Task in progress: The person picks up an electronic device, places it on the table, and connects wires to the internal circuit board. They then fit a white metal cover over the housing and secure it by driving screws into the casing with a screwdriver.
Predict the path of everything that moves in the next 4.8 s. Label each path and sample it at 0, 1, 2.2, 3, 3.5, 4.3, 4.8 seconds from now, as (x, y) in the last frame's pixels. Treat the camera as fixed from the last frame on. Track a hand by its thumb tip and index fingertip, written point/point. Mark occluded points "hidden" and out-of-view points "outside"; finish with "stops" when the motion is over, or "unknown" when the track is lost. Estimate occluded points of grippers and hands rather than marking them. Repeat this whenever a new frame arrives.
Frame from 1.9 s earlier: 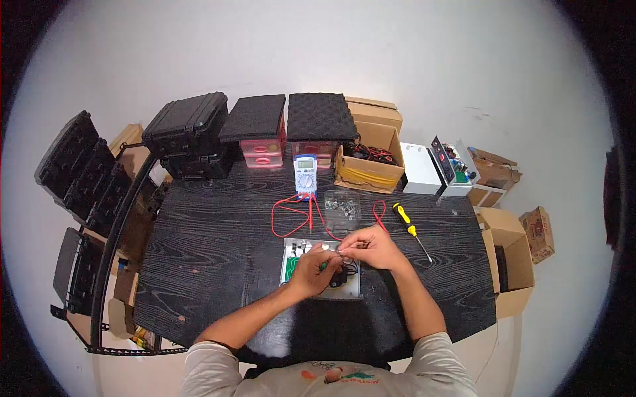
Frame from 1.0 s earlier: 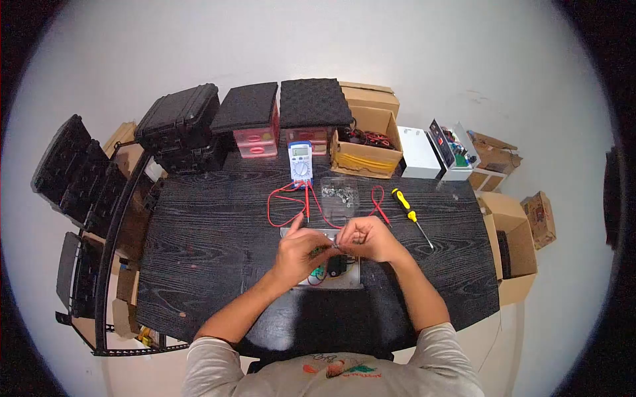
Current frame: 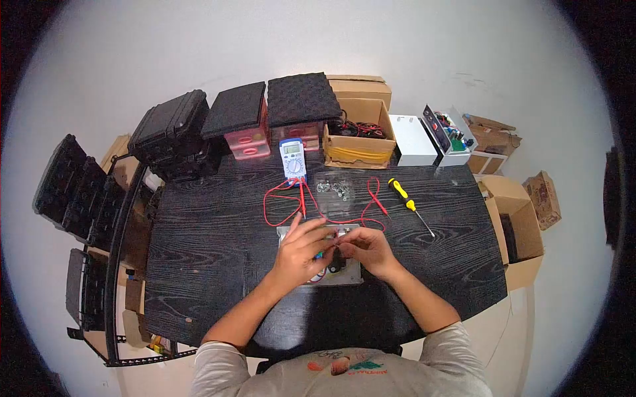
open metal device housing with circuit board: (320, 256) (320, 256) (337, 236) (323, 237) (316, 239) stops
left hand: (330, 251)/(334, 241) (331, 259)/(329, 247) (330, 283)/(339, 231) (325, 283)/(316, 224) (315, 280)/(316, 219) (311, 281)/(328, 229) (308, 280)/(327, 227)
right hand: (341, 250)/(340, 243) (346, 258)/(345, 247) (373, 226)/(369, 218) (337, 228)/(337, 224) (333, 228)/(334, 225) (341, 187)/(341, 184) (334, 187)/(337, 185)

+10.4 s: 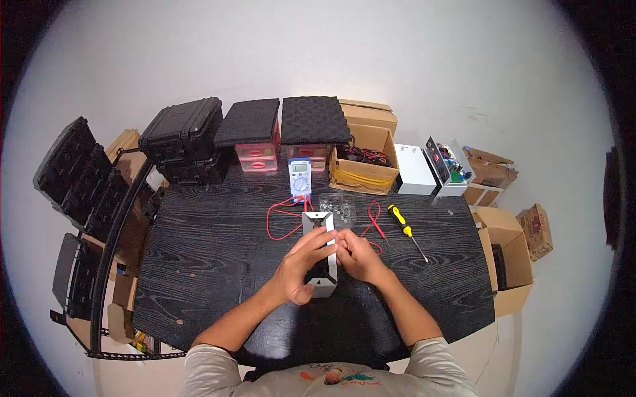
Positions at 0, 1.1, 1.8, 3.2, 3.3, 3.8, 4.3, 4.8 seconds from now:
open metal device housing with circuit board: (319, 254) (327, 272) (326, 279) (325, 273) stops
left hand: (316, 292)/(334, 244) (318, 302)/(329, 239) (305, 300)/(327, 245) (323, 245)/(323, 236) (324, 245)/(322, 235) (325, 246)/(321, 240) stops
right hand: (332, 246)/(336, 245) (378, 234)/(383, 233) (360, 267)/(359, 263) (350, 214)/(347, 212) (348, 209)/(345, 207) (347, 219)/(342, 208) (342, 212)/(342, 208) (342, 220)/(341, 212)

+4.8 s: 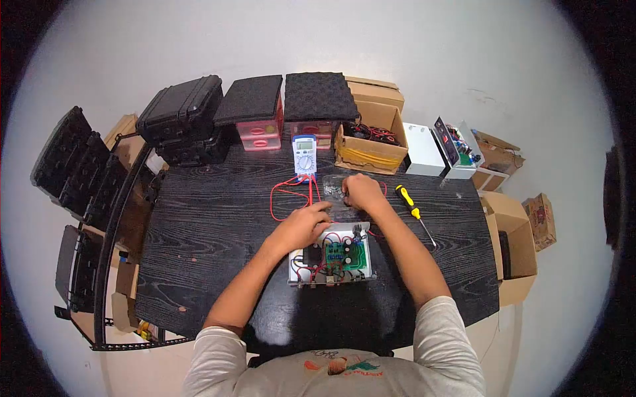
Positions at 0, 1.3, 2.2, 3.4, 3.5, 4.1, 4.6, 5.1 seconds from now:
white metal cover: (423, 149) (423, 147) (442, 136) (340, 231) (340, 232) (335, 248) stops
left hand: (327, 226)/(328, 223) (316, 226)/(318, 224) (319, 229)/(322, 222) (294, 236)/(298, 216) (295, 238)/(298, 218) (302, 253)/(299, 223) (290, 288)/(293, 222) (289, 290)/(294, 223)
right hand: (348, 201)/(347, 191) (417, 155)/(434, 147) (453, 161)/(453, 153) (381, 239)/(382, 216) (378, 241)/(379, 218) (363, 253)/(373, 233) (365, 258)/(370, 231) (376, 292)/(373, 227)

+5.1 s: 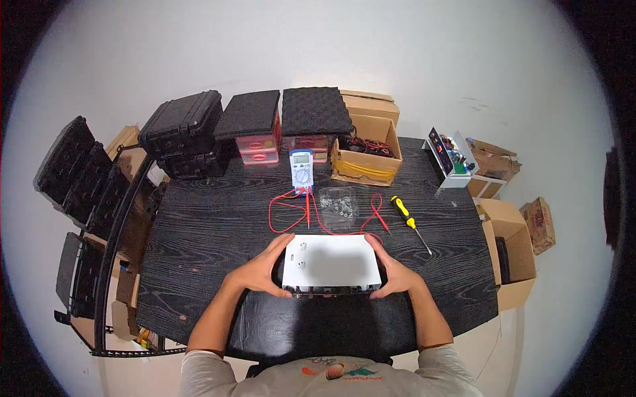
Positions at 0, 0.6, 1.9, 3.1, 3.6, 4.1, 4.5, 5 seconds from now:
open metal device housing with circuit board: (331, 290) (330, 294) (327, 296) (315, 258) (321, 253) (326, 268) hidden hidden
white metal cover: (331, 261) (330, 265) (326, 267) (334, 237) (341, 238) stops
left hand: (287, 298)/(292, 234) (287, 301)/(292, 234) (290, 301)/(291, 234) (327, 285)/(312, 210) (327, 286)/(318, 213) (340, 287)/(365, 240) (345, 279)/(364, 249) (340, 280)/(363, 248)
right hand: (372, 300)/(368, 237) (371, 300)/(364, 240) (366, 301)/(368, 237) (345, 223)/(339, 180) (327, 206)/(328, 203) (326, 209)/(328, 206) (364, 179)/(358, 174) (359, 276)/(346, 267)

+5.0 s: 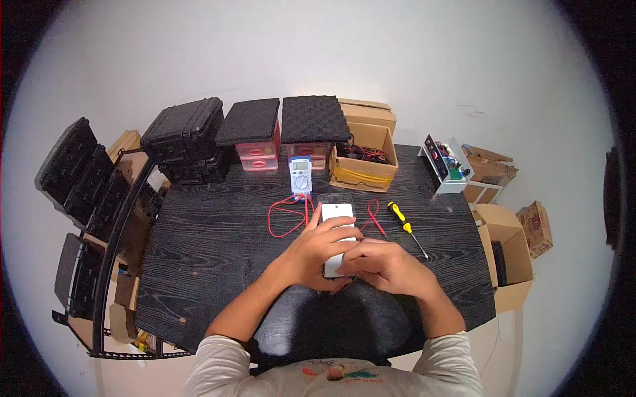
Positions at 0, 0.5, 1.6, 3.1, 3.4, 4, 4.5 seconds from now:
left hand: (339, 281)/(361, 249) (338, 281)/(359, 251) (338, 279)/(357, 251) (335, 278)/(345, 273) (338, 275)/(344, 272) stops
right hand: (357, 276)/(344, 267) (352, 285)/(339, 276) (349, 279)/(342, 265) (340, 206)/(344, 206) (341, 206)/(344, 206) (347, 201)/(348, 200) (341, 202)/(338, 198)

